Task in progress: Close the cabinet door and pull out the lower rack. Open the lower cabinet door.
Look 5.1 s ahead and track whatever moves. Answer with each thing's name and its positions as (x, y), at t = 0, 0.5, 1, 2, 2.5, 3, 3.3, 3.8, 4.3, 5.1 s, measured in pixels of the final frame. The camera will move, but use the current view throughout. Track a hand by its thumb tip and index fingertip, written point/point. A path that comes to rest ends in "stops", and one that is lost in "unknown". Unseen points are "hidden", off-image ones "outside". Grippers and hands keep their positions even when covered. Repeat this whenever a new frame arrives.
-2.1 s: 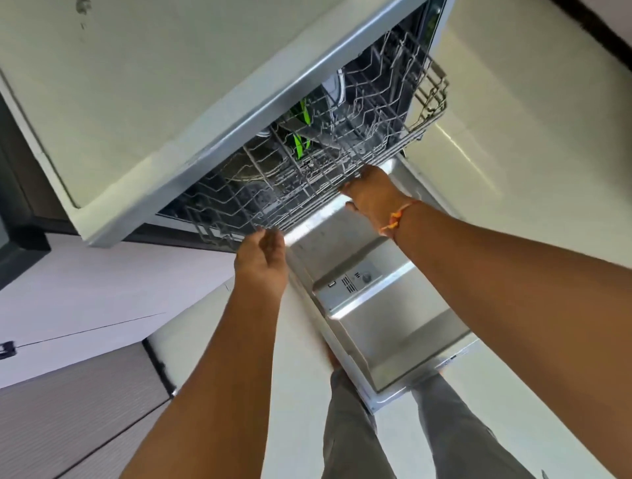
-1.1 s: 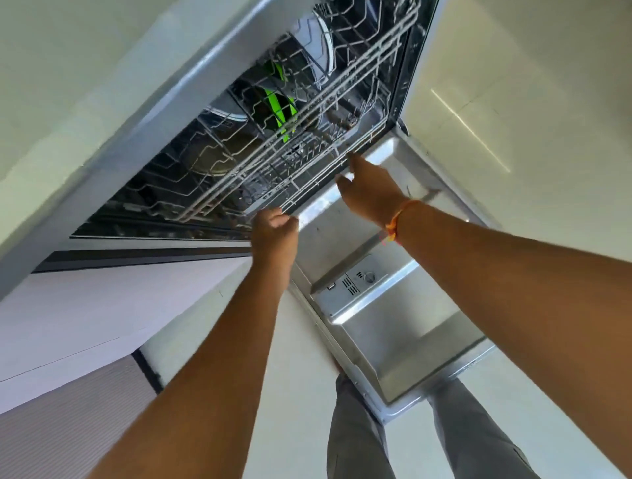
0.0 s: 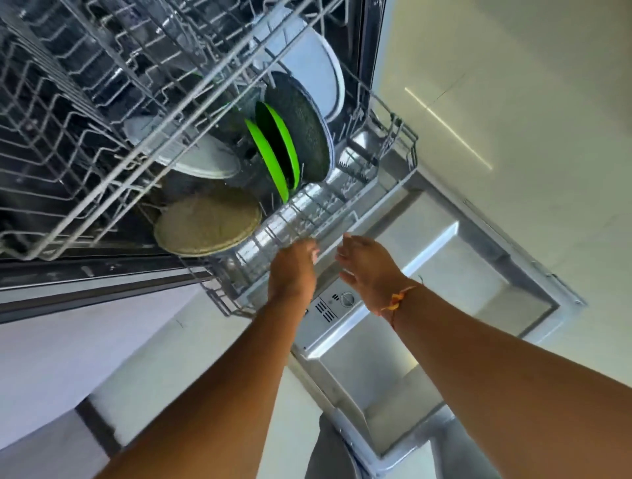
lower wire dishwasher rack: (276, 183) (316, 227) (340, 253) (351, 253) stops
pink cabinet door with black handle: (69, 346) (69, 346) (69, 346) (69, 346) (69, 346) (69, 346) (62, 301) (12, 355) (15, 399) (74, 410)
left hand: (304, 253)/(314, 246) (374, 322)/(385, 314) (403, 370)/(403, 345) outside unknown
right hand: (342, 234)/(333, 252) (400, 298)/(394, 299) (432, 328)/(427, 336) unknown

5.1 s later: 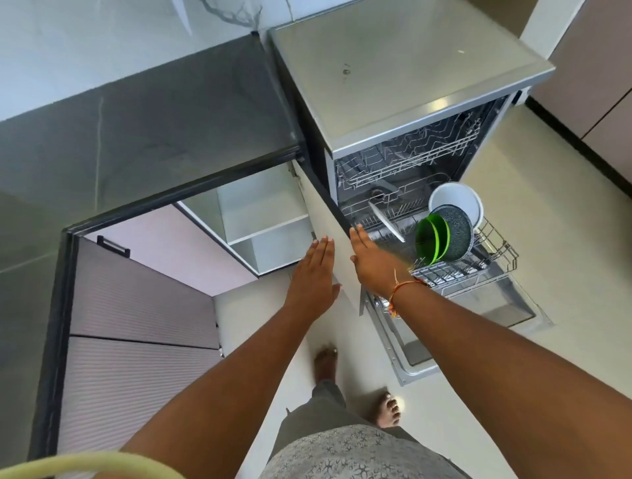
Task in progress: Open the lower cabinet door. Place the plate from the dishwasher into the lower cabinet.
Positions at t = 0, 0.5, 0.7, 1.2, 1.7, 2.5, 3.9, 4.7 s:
pink cabinet door with black handle: (331, 232) (327, 218) stops
small green plate: (427, 241) (427, 241) (427, 241) (427, 241) (427, 241) (430, 228) (253, 340) (271, 264)
small green plate: (440, 236) (440, 236) (440, 236) (440, 236) (440, 236) (448, 226) (335, 366) (296, 260)
left hand: (342, 282)/(330, 239) (408, 265)/(412, 234) (443, 257)/(434, 238) (457, 226)/(448, 226) (440, 229)/(430, 239) (442, 230)/(438, 238) (243, 339)/(247, 341) (267, 269)/(268, 267)
right hand: (354, 255)/(352, 227) (428, 265)/(442, 253) (455, 262)/(462, 267) (489, 236)/(483, 250) (460, 237)/(461, 250) (454, 244)/(451, 241) (365, 362)/(355, 368) (304, 266)/(304, 264)

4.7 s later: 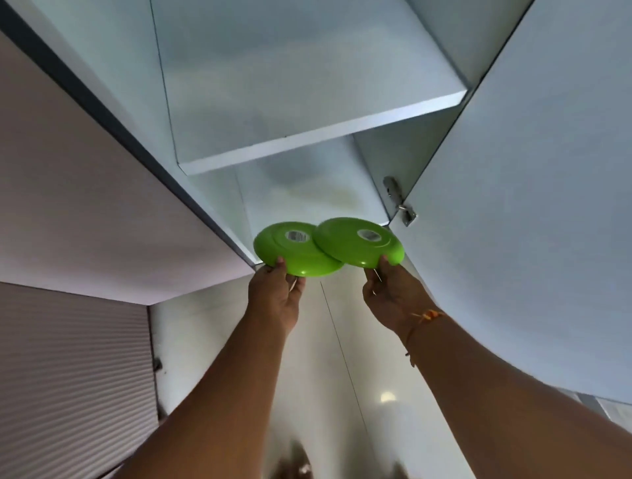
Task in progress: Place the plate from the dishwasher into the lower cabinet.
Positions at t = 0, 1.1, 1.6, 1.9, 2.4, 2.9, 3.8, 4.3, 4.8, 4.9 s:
small green plate: (294, 248) (290, 200) (297, 188) stops
small green plate: (358, 242) (339, 190) (343, 173) stops
left hand: (286, 260)/(289, 255) (301, 216)/(281, 210) (307, 226)/(286, 215) (339, 295)/(307, 266) unknown
right hand: (377, 256)/(375, 253) (342, 217)/(346, 219) (342, 223)/(351, 215) (343, 270)/(367, 250) unknown

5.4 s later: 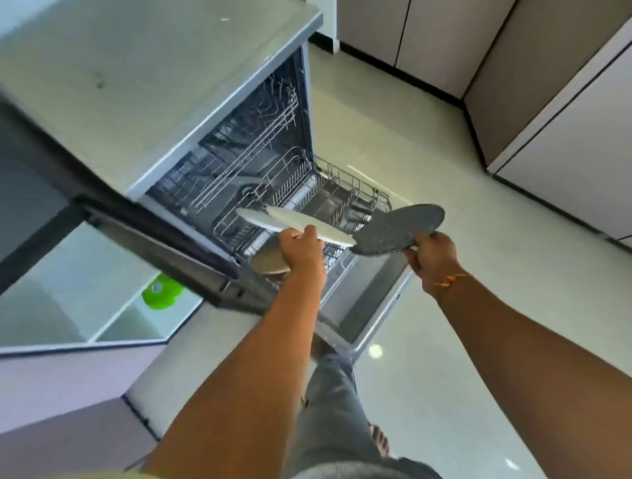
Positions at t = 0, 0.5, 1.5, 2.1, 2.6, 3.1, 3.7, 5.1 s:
white speckled plate: (310, 226) (297, 451) (90, 323) (91, 296) (81, 287) (74, 280) (69, 279) (69, 279)
dark speckled plate: (397, 229) (386, 418) (119, 304) (123, 276) (112, 275) (108, 264) stops
left hand: (311, 230)/(306, 233) (258, 448)/(268, 455) (89, 354)/(88, 349) (104, 320)/(104, 317) (99, 310)/(83, 300) (115, 304)/(96, 291) (219, 407)/(204, 384) unknown
right hand: (412, 237)/(408, 230) (406, 385)/(405, 396) (146, 312)/(144, 305) (145, 285)/(158, 273) (141, 279)/(141, 275) (142, 280)/(123, 267) (206, 385)/(215, 368) (295, 262)/(298, 272)

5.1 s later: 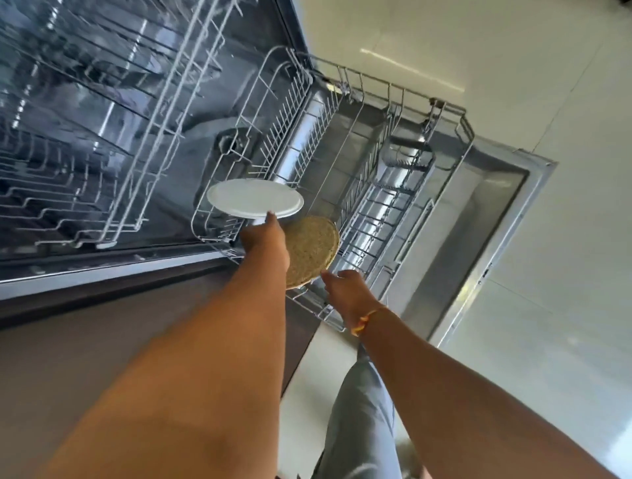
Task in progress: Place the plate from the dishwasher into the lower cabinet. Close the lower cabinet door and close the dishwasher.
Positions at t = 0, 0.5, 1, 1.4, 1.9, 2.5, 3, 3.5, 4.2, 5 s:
pink cabinet door with black handle: (99, 346) (99, 346) (99, 346) (99, 346) (99, 346) (99, 346) (99, 346) (99, 346) (99, 346) outside
cream speckled plate: (255, 198) (251, 197) (337, 305) outside outside outside (61, 426) (42, 412) (0, 436) hidden
brown speckled plate: (308, 251) (299, 250) (426, 319) outside outside (121, 378) (103, 335) (81, 320) (59, 314) (59, 314)
right hand: (317, 272)/(325, 284) (306, 260)/(305, 264) (422, 328)/(420, 324) outside outside (149, 397)/(141, 385) (123, 352)/(121, 352) (120, 337)/(115, 333) (107, 415)/(107, 388) outside

